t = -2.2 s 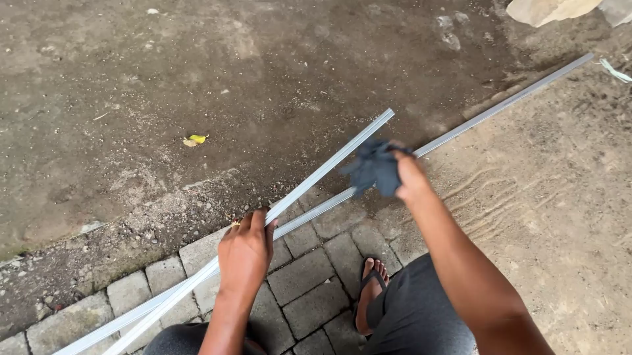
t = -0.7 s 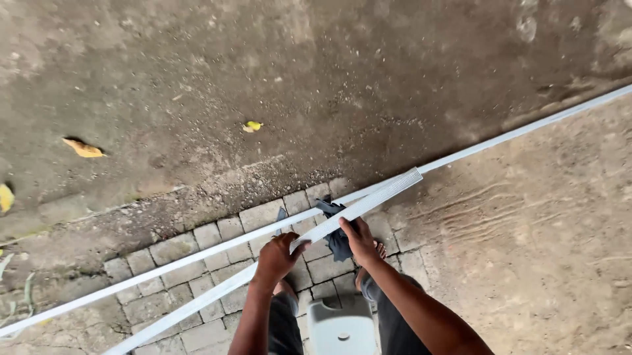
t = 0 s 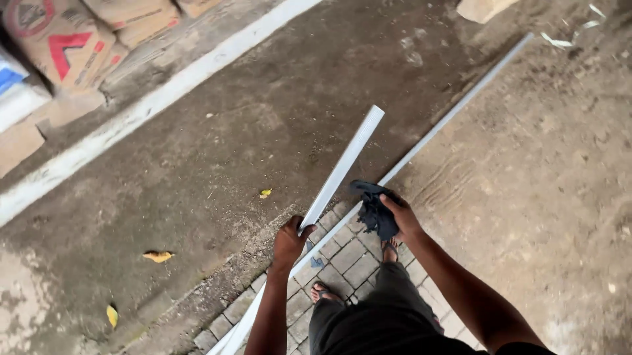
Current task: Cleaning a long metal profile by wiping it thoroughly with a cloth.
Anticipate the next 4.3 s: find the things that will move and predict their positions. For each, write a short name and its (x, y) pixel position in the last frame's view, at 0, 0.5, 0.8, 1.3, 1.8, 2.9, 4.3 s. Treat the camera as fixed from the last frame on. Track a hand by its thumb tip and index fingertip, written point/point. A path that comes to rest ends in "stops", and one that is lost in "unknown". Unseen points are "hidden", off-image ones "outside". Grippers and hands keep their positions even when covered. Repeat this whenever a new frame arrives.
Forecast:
long silver metal profile: (296, 237) (329, 189) (340, 181) (348, 179) (364, 168) (329, 109) (201, 111)
dark cloth: (376, 210) (379, 218) (377, 193) (373, 168) (387, 150) (317, 110) (202, 86)
left hand: (316, 227)/(304, 225) (328, 204)/(315, 205) (342, 192)/(328, 193) (340, 188)/(338, 182) (357, 164)/(358, 162) (321, 120)/(319, 123) (249, 35)/(241, 55)
right hand: (378, 196)/(377, 192) (395, 220)/(389, 215) (392, 183)/(383, 183) (376, 147)/(372, 151) (393, 134)/(391, 131) (319, 103)/(335, 105) (221, 99)/(217, 92)

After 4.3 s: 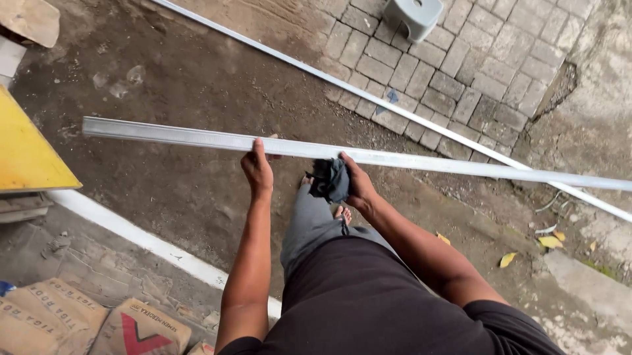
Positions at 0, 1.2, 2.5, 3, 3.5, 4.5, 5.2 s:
long silver metal profile: (365, 157) (291, 288) outside outside outside outside outside
dark cloth: (330, 180) (268, 293) outside outside outside outside outside
left hand: (259, 136)/(280, 148) (169, 251)/(178, 236) (27, 345)/(44, 321) outside outside outside outside
right hand: (338, 149)/(329, 162) (281, 275)/(274, 284) outside outside outside outside outside

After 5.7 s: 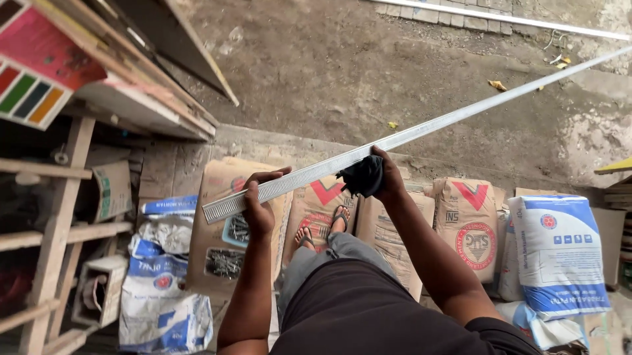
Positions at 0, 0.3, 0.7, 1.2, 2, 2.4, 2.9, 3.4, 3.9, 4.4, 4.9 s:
long silver metal profile: (420, 130) (388, 164) (391, 181) (396, 206) (350, 295) (345, 316) (316, 342) (281, 341) (251, 324) (245, 319) (244, 308)
dark cloth: (361, 177) (335, 208) (339, 226) (363, 241) (313, 331) (338, 326) (394, 304) (336, 319) (305, 317) (285, 319) (292, 294)
left hand: (254, 182)/(281, 177) (304, 197)/(311, 189) (312, 215)/(316, 209) (318, 238)/(321, 227) (288, 312)/(296, 302) (289, 353)/(298, 341) outside outside (258, 324)/(272, 318) (243, 318)/(256, 311) (173, 349)/(195, 338)
right hand: (369, 144)/(362, 155) (342, 177)/(336, 192) (342, 192)/(340, 210) (367, 209)/(365, 226) (312, 305)/(308, 314) (340, 309)/(331, 299) (399, 285)/(390, 272) (342, 291)/(331, 297) (308, 294)/(300, 291) (278, 296)/(272, 281) (292, 272)/(285, 258)

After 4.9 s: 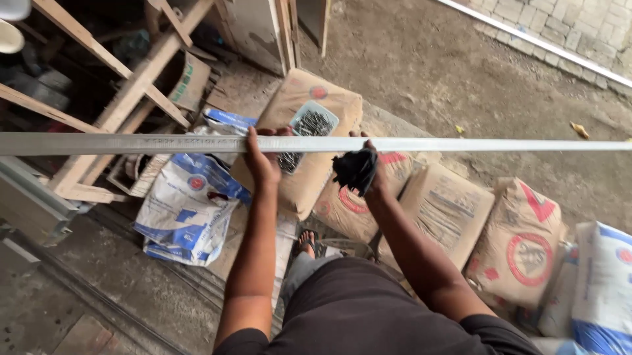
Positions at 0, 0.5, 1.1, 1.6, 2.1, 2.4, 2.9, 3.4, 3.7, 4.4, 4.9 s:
long silver metal profile: (316, 144) (318, 150) (319, 152) (313, 156) (318, 159) (328, 162) (327, 162) (331, 158) (334, 163) (331, 164) (327, 160)
dark cloth: (354, 171) (368, 174) (353, 185) (343, 190) (360, 191) (352, 193) (354, 193) (345, 188) (373, 195) (368, 194) (341, 189)
left hand: (252, 127)/(272, 133) (245, 133)/(272, 143) (235, 116)/(262, 128) (271, 133)/(295, 141) (253, 133)/(276, 138) (310, 142)/(328, 153) (264, 132)/(287, 142) (290, 132)/(311, 141) (274, 136)/(293, 141) (283, 138)/(308, 147) (240, 132)/(260, 134)
right hand: (367, 140)/(362, 131) (378, 143)/(373, 137) (360, 157)/(356, 154) (352, 157)/(344, 161) (373, 165)/(364, 159) (366, 165)/(357, 160) (364, 169)/(362, 161) (360, 162)/(355, 156) (387, 166)/(375, 160) (383, 168)/(378, 159) (351, 159)/(348, 150)

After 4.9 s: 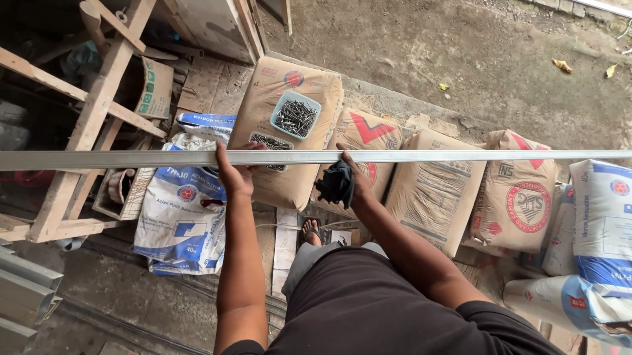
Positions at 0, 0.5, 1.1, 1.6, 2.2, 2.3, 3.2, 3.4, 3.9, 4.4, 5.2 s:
long silver metal profile: (316, 157) (312, 156) (313, 159) (323, 162) (333, 178) (330, 177) (326, 153) (327, 148) (319, 149) (310, 163) (309, 207)
dark cloth: (336, 184) (354, 181) (345, 185) (355, 186) (366, 201) (360, 202) (387, 175) (386, 172) (337, 177) (346, 192) (332, 237)
left hand: (218, 144)/(240, 141) (231, 140)/(267, 144) (285, 146)/(303, 148) (303, 150)/(329, 151) (262, 167)/(293, 169) (253, 169)/(283, 169) (319, 138)/(330, 141) (316, 131)/(328, 135) (243, 130)/(259, 133) (296, 152)/(299, 150) (298, 191)/(310, 192)
right hand: (341, 153)/(336, 142) (361, 151)/(354, 140) (358, 152)/(351, 141) (369, 154)/(363, 142) (381, 170)/(374, 161) (372, 169)/(366, 161) (401, 145)/(396, 140) (400, 141)/(394, 136) (345, 151)/(339, 145) (357, 154)/(351, 148) (346, 202)/(339, 190)

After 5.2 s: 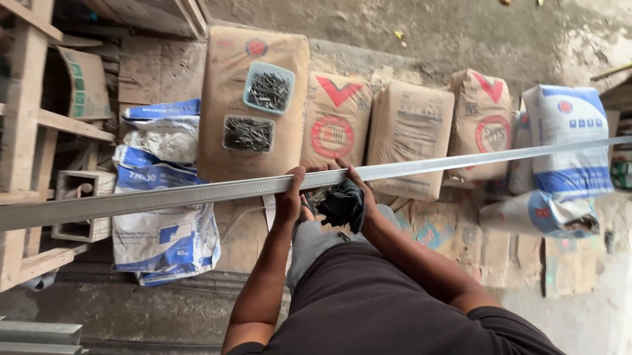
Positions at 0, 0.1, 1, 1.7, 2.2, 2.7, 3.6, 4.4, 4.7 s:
long silver metal profile: (316, 180) (319, 186) (360, 255) (297, 288) (342, 310) (367, 314) (347, 322) (350, 330) (357, 324)
dark cloth: (341, 205) (352, 209) (393, 281) (421, 333) (446, 351) outside outside outside outside
left hand: (307, 166)/(318, 165) (309, 175)/(315, 172) (347, 248)/(365, 248) (330, 268)/(344, 270) (351, 292)/(362, 291) (296, 295)/(312, 293) (155, 314)/(168, 298) (173, 335)/(171, 304) (174, 328)/(160, 299)
right hand: (348, 167)/(338, 157) (360, 169)/(347, 160) (408, 253)/(395, 233) (439, 311)/(419, 290) (463, 326)/(438, 304) (429, 330)/(410, 305) outside outside outside

